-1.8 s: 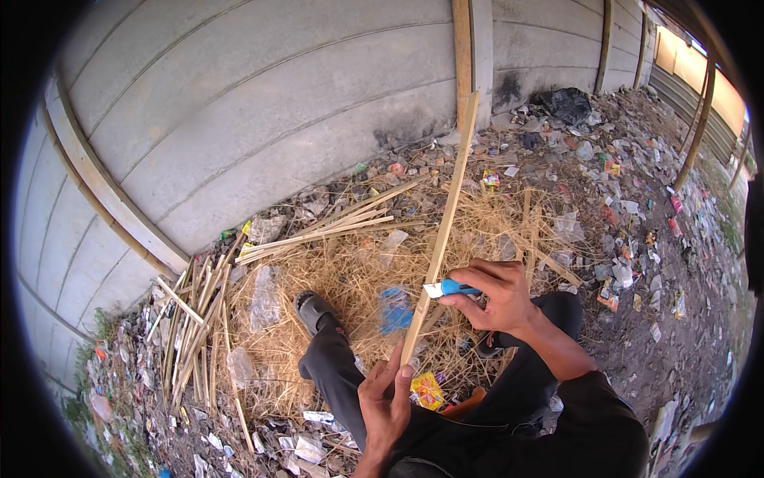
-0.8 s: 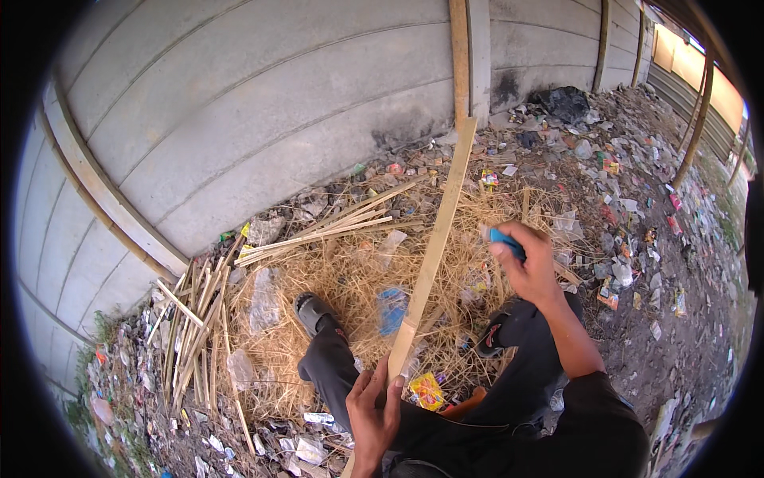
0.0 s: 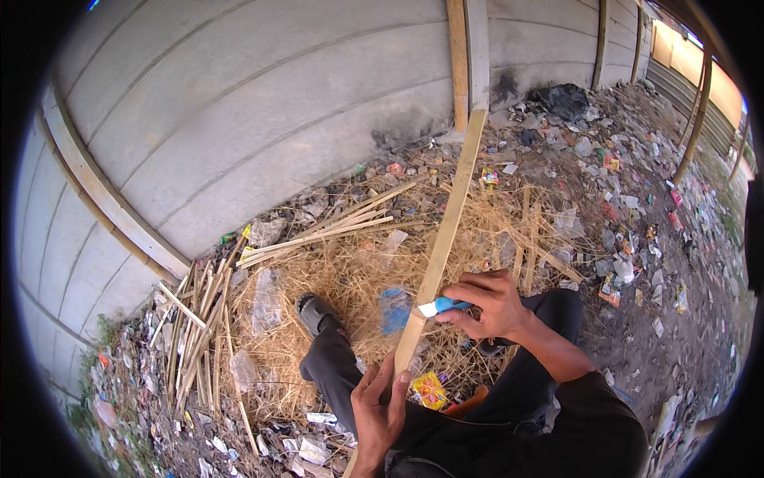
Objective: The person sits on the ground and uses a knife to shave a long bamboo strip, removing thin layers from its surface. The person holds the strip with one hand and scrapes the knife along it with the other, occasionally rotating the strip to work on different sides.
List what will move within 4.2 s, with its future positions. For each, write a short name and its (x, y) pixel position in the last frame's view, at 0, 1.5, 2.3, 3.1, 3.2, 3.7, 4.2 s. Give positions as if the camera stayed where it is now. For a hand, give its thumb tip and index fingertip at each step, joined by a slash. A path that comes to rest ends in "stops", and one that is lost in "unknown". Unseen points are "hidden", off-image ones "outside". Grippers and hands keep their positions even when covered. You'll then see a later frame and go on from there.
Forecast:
long flat bamboo strip: (419, 315) (411, 321) (408, 344) (425, 334) (430, 330) (426, 324) (407, 308)
blue utility knife: (450, 305) (438, 300) (504, 148) (482, 230) (487, 225) (481, 218) (429, 317)
left hand: (404, 373)/(393, 352) (394, 375)/(396, 363) (383, 403)/(385, 394) (396, 381)/(423, 388) (399, 371)/(428, 373) (418, 341)/(434, 334) (408, 336)/(398, 315)
right hand: (440, 315)/(446, 293) (425, 312)/(433, 291) (486, 148)/(494, 151) (454, 227)/(436, 217) (457, 223)/(443, 215) (466, 223)/(456, 210) (422, 333)/(426, 309)

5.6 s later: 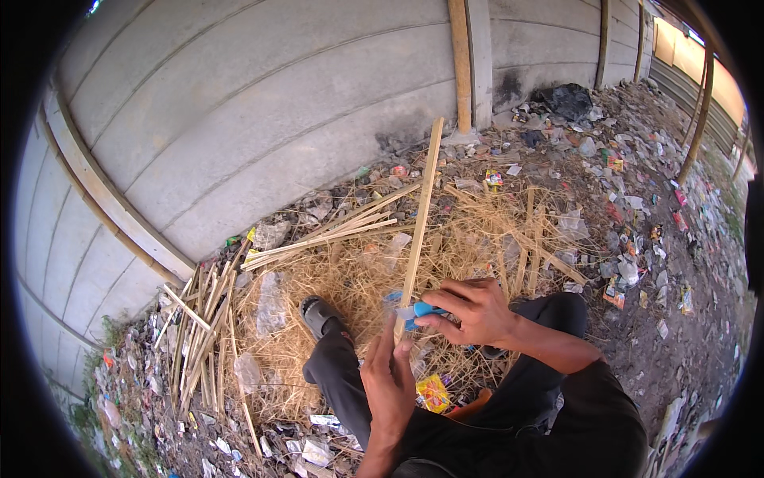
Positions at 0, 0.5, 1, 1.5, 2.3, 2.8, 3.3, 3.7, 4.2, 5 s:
long flat bamboo strip: (405, 308) (409, 329) (403, 351) (397, 320) (394, 320) (405, 341) (396, 326) (399, 328) (396, 344) (397, 326)
blue utility knife: (427, 310) (462, 244) (520, 186) (416, 329) (414, 328) (478, 237) (422, 325) (441, 288) (453, 271) (421, 309)
left hand: (401, 342)/(392, 319) (404, 360)/(395, 338) (392, 382)/(390, 366) (392, 350)/(400, 358) (392, 347)/(383, 333) (402, 366)/(393, 349) (400, 351)/(383, 334) (400, 352)/(387, 335) (391, 361)/(402, 354) (396, 344)/(392, 330)
right hand: (420, 325)/(425, 303) (450, 252)/(459, 237) (501, 184)/(507, 180) (409, 342)/(414, 322) (410, 340)/(416, 319) (461, 241)/(468, 233) (415, 339)/(419, 316) (429, 299)/(436, 282) (442, 278)/(449, 263) (414, 319)/(420, 299)

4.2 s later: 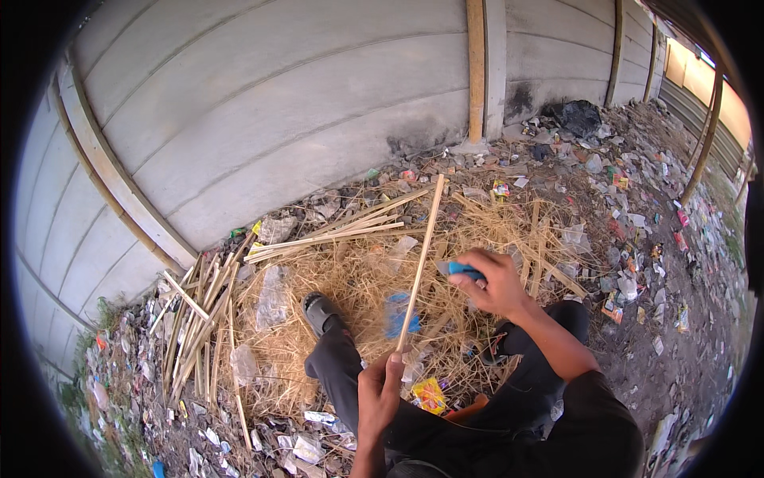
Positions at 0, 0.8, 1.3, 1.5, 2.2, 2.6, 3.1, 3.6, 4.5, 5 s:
long flat bamboo strip: (402, 341) (405, 322) (404, 355) (406, 372) (427, 340) (428, 332) (399, 318) (400, 317) (410, 329) (403, 314)
blue utility knife: (463, 271) (431, 306) (465, 214) (529, 160) (478, 241) (478, 231) (425, 313) (427, 290) (460, 249) (419, 310)
left hand: (397, 357)/(407, 351) (404, 339)/(400, 326) (400, 371)/(395, 361) (396, 392)/(404, 390) (414, 345)/(439, 348) (419, 342)/(432, 340) (401, 338)/(398, 321) (412, 336)/(395, 315) (409, 343)/(407, 329) (398, 326)/(412, 334)
right hand: (453, 276)/(459, 263) (423, 316)/(429, 297) (453, 220)/(459, 215) (509, 153)/(514, 157) (447, 245)/(436, 245) (448, 241)/(441, 228) (418, 329)/(423, 307) (421, 298)/(429, 280) (446, 259)/(453, 246) (412, 325)/(419, 304)

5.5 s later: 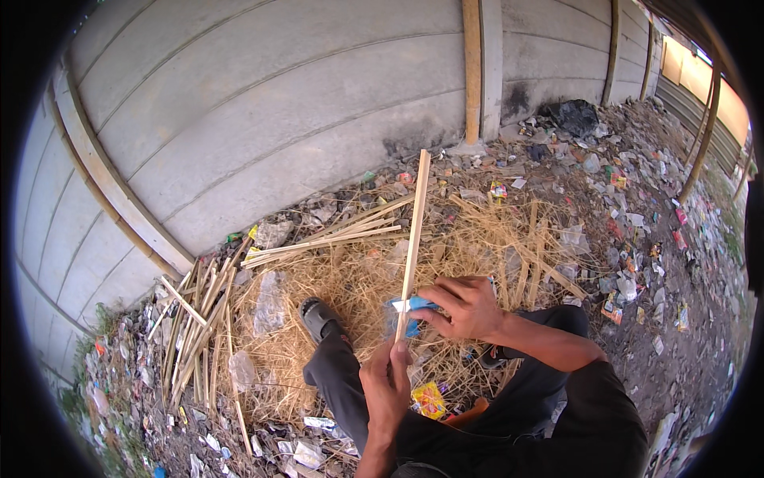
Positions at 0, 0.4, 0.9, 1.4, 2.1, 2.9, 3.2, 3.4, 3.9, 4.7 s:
long flat bamboo strip: (401, 329) (405, 359) (348, 360) (189, 335) (442, 270) (424, 285) (415, 290) (408, 296) (412, 295) (375, 308)
blue utility knife: (423, 304) (458, 222) (482, 226) (491, 209) (490, 234) (452, 258) (460, 259) (456, 293) (436, 332) (452, 339)
left hand: (396, 343)/(404, 361) (402, 380)/(406, 380) (338, 370)/(354, 368) (103, 396)/(101, 363) (430, 270)/(461, 277) (399, 178)/(410, 131) (395, 176)/(399, 152) (387, 187)/(387, 167) (402, 208)/(396, 181) (266, 186)/(308, 215)
right hand: (415, 311)/(424, 293) (459, 212)/(465, 206) (472, 233)/(477, 215) (473, 211)/(469, 205) (460, 236)/(444, 222) (419, 279)/(415, 272) (435, 255)/(427, 248) (446, 281)/(437, 286) (430, 341)/(438, 334) (444, 323)/(427, 338)

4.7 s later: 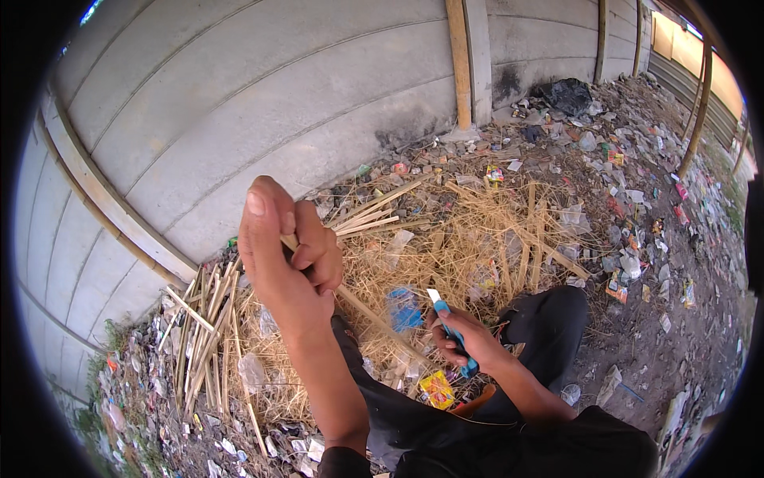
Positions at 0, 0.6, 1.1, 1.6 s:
long flat bamboo strip: (356, 304) (353, 397) hidden hidden
blue utility knife: (450, 329) (449, 336) (432, 361) (440, 318)
right hand: (440, 313)/(425, 328) (430, 338)/(427, 323) (417, 371)/(413, 353) (438, 295)/(407, 301)

